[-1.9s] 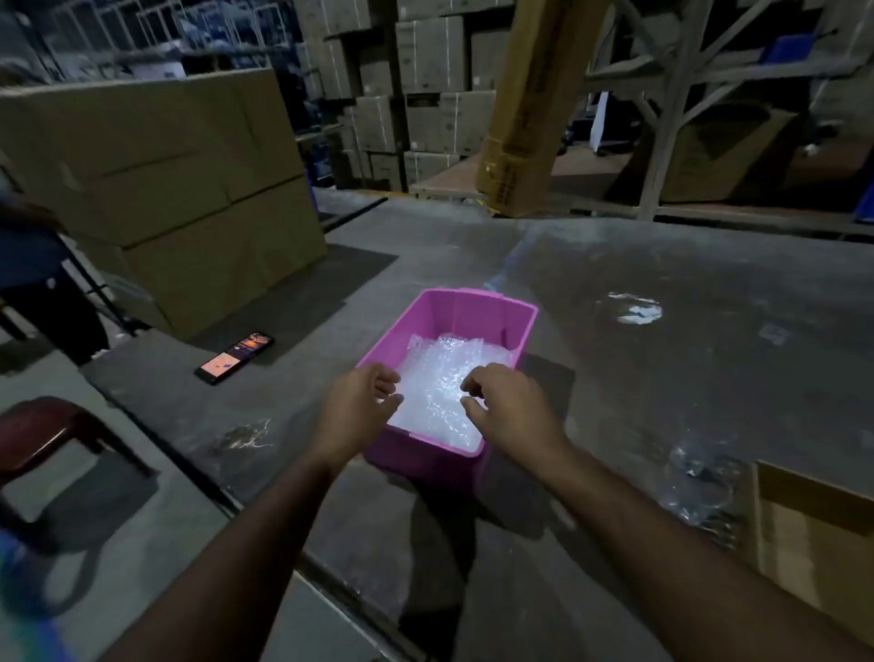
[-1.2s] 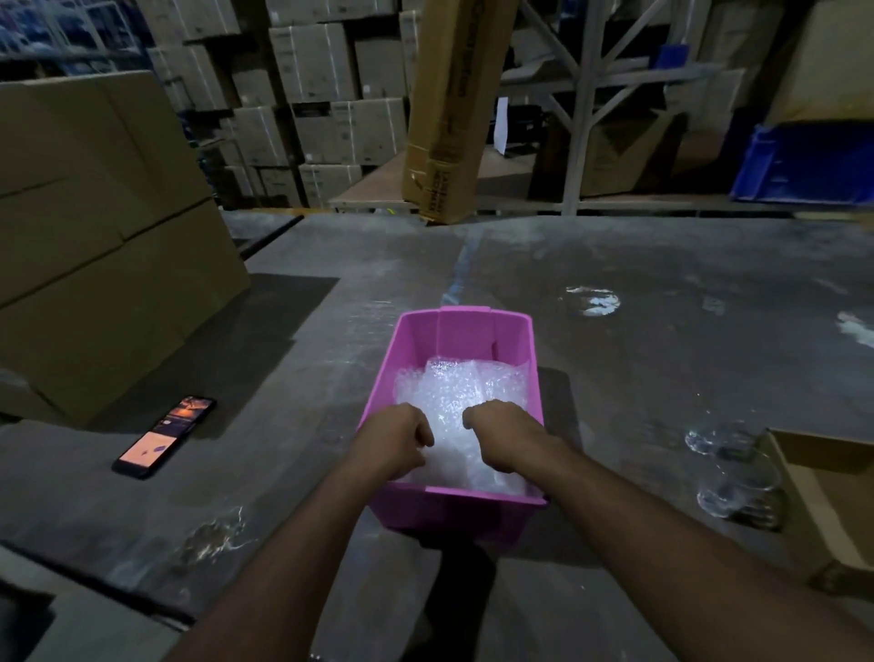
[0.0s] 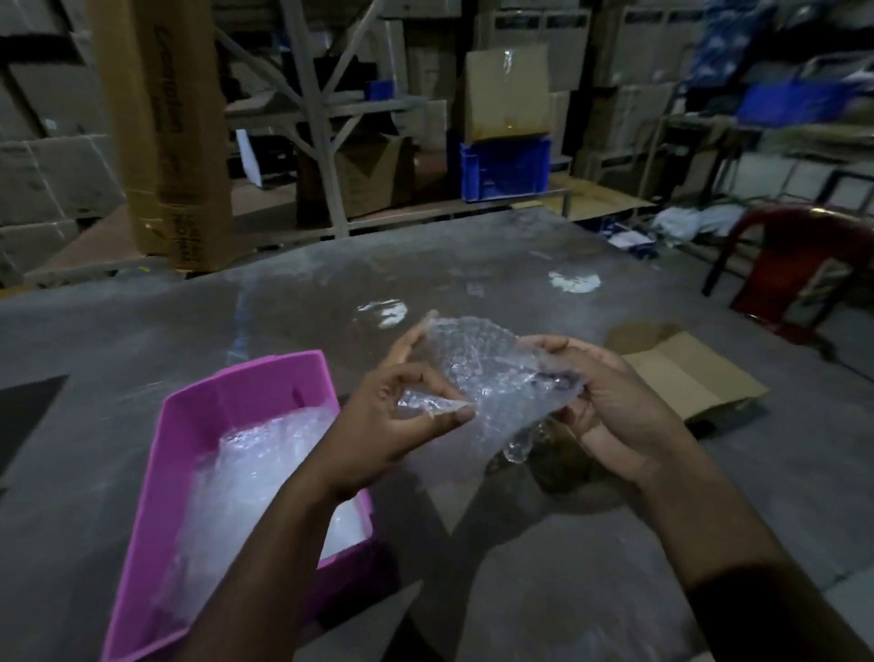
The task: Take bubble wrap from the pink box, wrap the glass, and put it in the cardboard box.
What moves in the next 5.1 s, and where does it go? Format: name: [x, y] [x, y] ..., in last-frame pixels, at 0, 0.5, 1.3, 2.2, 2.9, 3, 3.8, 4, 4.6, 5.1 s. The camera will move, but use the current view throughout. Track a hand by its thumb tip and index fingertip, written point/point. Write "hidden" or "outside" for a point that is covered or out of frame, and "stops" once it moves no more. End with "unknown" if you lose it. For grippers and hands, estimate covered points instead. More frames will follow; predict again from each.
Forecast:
clear bubble wrap sheet: [485, 389] [606, 376] [663, 404] [655, 369] [657, 370] [646, 374] [636, 397] [639, 382] [644, 369] [638, 359]
left hand: [471, 415]/[460, 414] [580, 347]/[576, 352] [641, 361]/[625, 356] [615, 330]/[564, 316] [607, 333]/[617, 331] [601, 335]/[617, 336] [616, 396]/[575, 355] [607, 381]/[590, 347] [614, 349]/[600, 324] [611, 339]/[599, 313]
right hand: [538, 362]/[522, 347] [684, 314]/[665, 292] [674, 326]/[659, 320] [669, 329]/[654, 326] [677, 334]/[673, 319] [673, 334]/[665, 314] [642, 372]/[642, 330] [646, 362]/[638, 331] [652, 344]/[649, 316] [648, 332]/[645, 312]

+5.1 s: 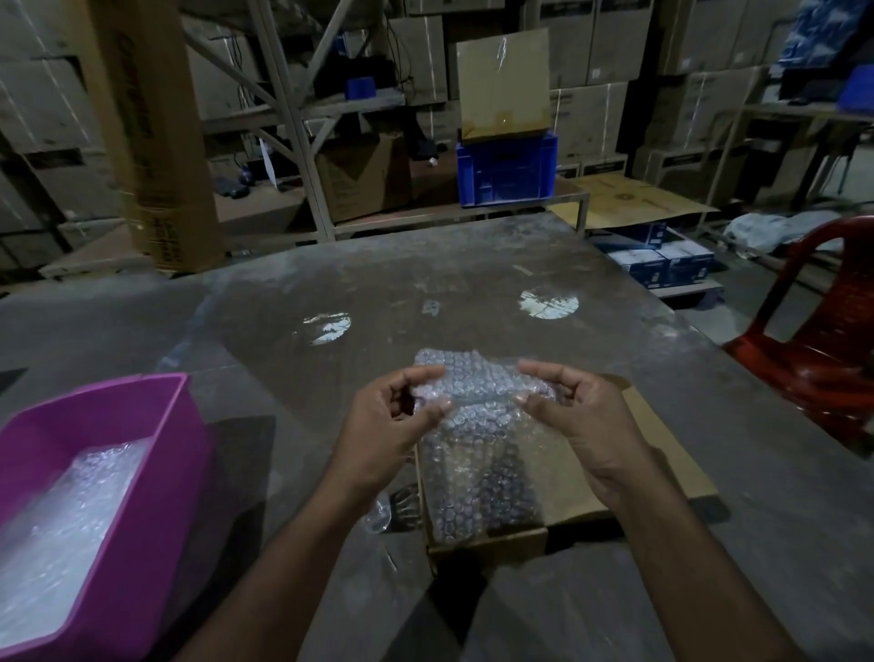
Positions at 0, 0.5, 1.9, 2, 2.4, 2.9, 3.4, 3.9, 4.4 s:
clear bubble wrap sheet: [481, 437] [476, 426] [482, 417] [483, 416] [483, 407] [482, 411] [495, 424] [485, 398] [455, 414]
left hand: [450, 405]/[445, 368] [431, 375]/[436, 395] [440, 414]/[434, 349] [439, 405]/[436, 352] [440, 403]/[436, 341] [449, 416]/[436, 351] [456, 416]/[442, 363] [437, 375]/[430, 401] [445, 431]/[445, 418]
right hand: [514, 398]/[517, 369] [514, 370]/[522, 395] [524, 405]/[558, 346] [523, 409]/[560, 348] [514, 388]/[570, 354] [521, 398]/[515, 386] [518, 395]/[576, 332] [514, 413]/[525, 403] [492, 472]/[482, 465]

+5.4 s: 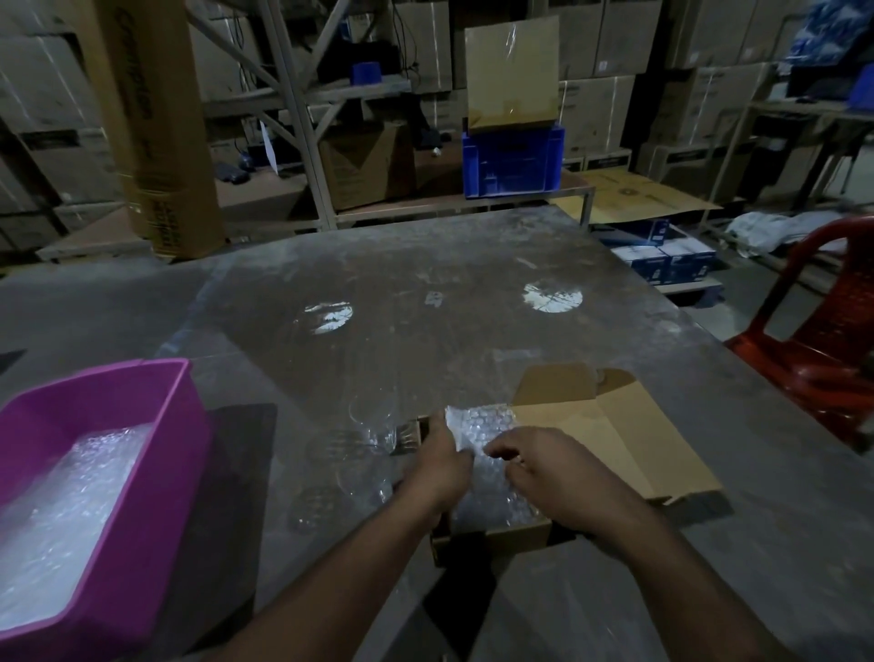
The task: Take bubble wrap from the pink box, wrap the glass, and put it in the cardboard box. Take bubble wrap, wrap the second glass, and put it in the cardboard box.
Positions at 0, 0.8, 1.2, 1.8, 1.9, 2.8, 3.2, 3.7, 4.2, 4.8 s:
clear bubble wrap sheet: [485, 464] [479, 491] [474, 481] [476, 467] [477, 467] [464, 492] stops
clear bubble wrap sheet: [66, 519] [66, 519] [66, 519] [66, 519] [66, 519] [66, 519] [66, 519] [63, 506] outside [92, 444]
left hand: [471, 442]/[452, 402] [455, 494]/[462, 452] [450, 499]/[452, 455] [448, 499]/[451, 482] [452, 488]/[456, 472] [66, 522]/[80, 499] outside [6, 601]/[2, 523] outside outside
right hand: [512, 461]/[483, 444] [490, 478]/[458, 435] [486, 471]/[485, 467] [498, 506]/[493, 486] [500, 506]/[499, 496] [136, 505]/[121, 508] [34, 594]/[42, 569] [87, 538]/[78, 547] [8, 451]/outside [68, 436]/[161, 365]

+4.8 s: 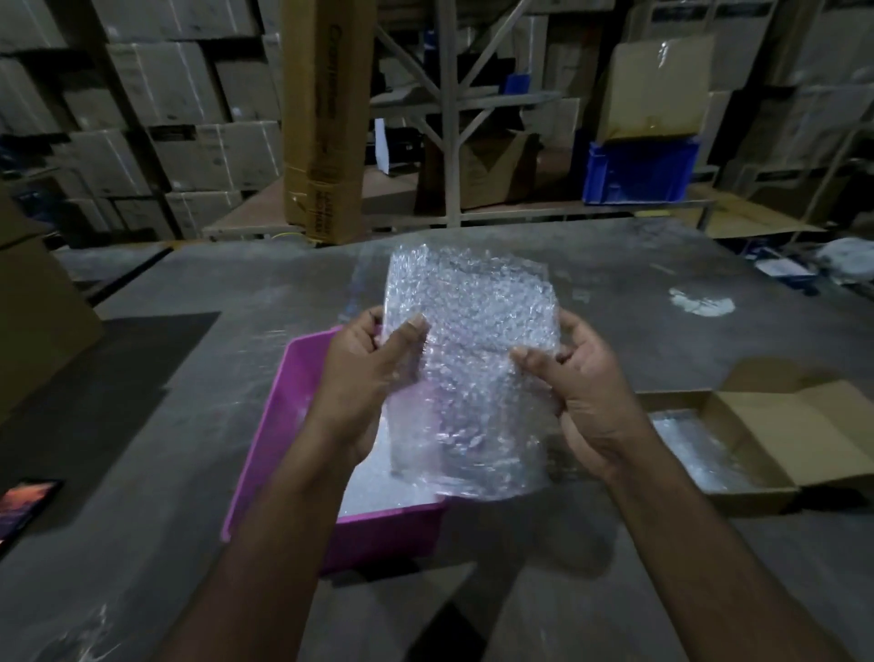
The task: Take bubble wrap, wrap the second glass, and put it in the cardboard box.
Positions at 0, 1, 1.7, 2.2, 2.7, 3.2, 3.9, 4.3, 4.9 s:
clear bubble wrap sheet: [471, 371] [728, 413] [742, 384] [726, 425] [711, 431] [690, 440] [695, 458] [697, 451] [706, 438]
left hand: [424, 323]/[417, 310] [676, 377]/[656, 371] [719, 395]/[694, 380] [715, 438]/[717, 435] [710, 445]/[689, 415] [680, 457]/[668, 438] [670, 458]/[663, 443] [673, 457]/[668, 447] [676, 478]/[668, 463]
right hand: [515, 356]/[532, 314] [790, 383]/[785, 382] [791, 380]/[777, 372] [735, 416]/[738, 378] [729, 440]/[726, 387] [733, 439]/[695, 423] [678, 428]/[647, 413] [718, 444]/[688, 434] [755, 477]/[746, 479]

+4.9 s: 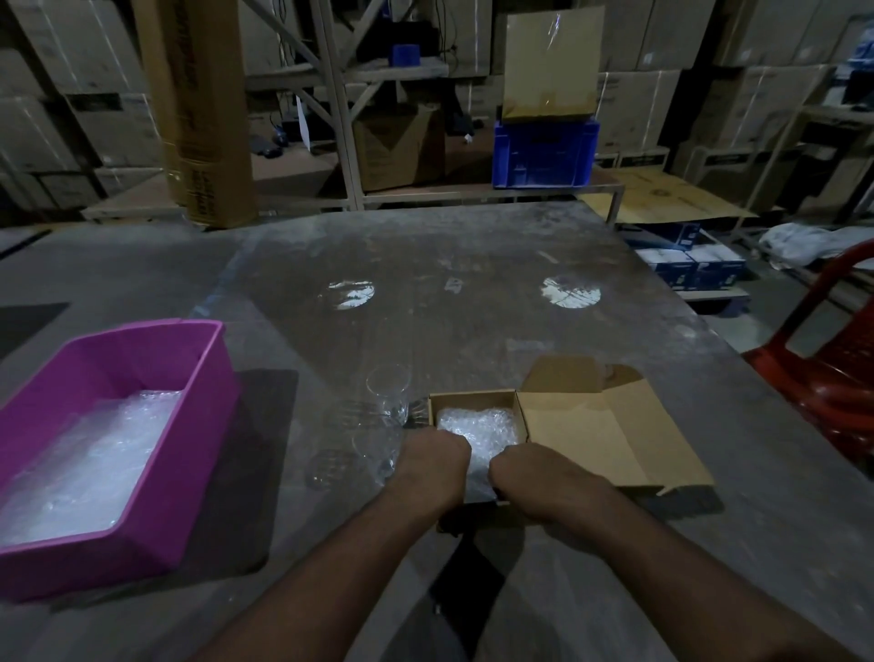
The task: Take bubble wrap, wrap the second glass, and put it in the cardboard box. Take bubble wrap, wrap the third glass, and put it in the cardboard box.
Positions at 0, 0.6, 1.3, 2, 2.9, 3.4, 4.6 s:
clear bubble wrap sheet: [481, 444] [430, 472] stops
clear bubble wrap sheet: [93, 464] [93, 464] [93, 464] [93, 464] [17, 453] [129, 461] [260, 474]
left hand: [438, 488]/[440, 470] [421, 424]/[415, 434] [118, 428]/[118, 440] [53, 537]/[75, 511] outside [60, 382]/[71, 369] [161, 443]/[197, 403]
right hand: [516, 485]/[517, 486] [441, 432]/[431, 419] [224, 444]/[224, 413] [95, 478]/[95, 455] [79, 395]/[66, 396] [166, 322]/[171, 313] [326, 426]/[322, 414]

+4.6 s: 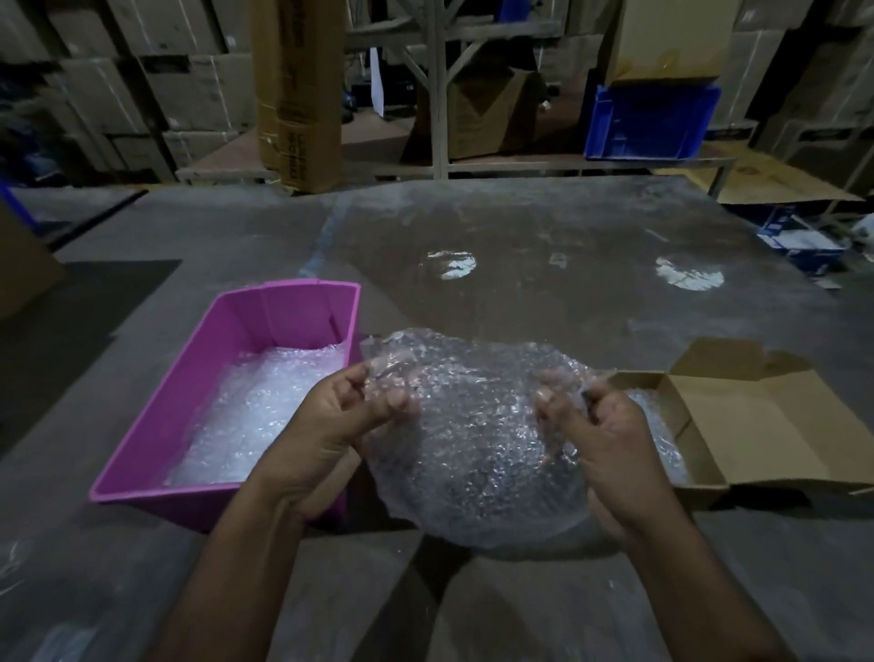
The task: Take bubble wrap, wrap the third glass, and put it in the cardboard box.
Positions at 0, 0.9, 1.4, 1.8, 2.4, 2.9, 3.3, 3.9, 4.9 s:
clear bubble wrap sheet: [478, 437] [496, 462] [484, 447] [491, 433] [484, 434] [482, 426] [478, 428] [490, 412] [498, 417]
left hand: [413, 399]/[419, 362] [403, 351]/[426, 383] [449, 405]/[439, 383] [429, 400]/[438, 375] [417, 391]/[439, 373] [420, 392]/[411, 387] [414, 373]/[434, 360] [431, 390]/[433, 366] [428, 380]/[439, 368]
right hand: [541, 395]/[534, 382] [568, 413]/[574, 392] [565, 396]/[548, 378] [566, 386]/[552, 384] [563, 400]/[549, 396] [555, 398]/[564, 384] [572, 388]/[560, 378] [553, 402]/[553, 350] [575, 376]/[571, 361]

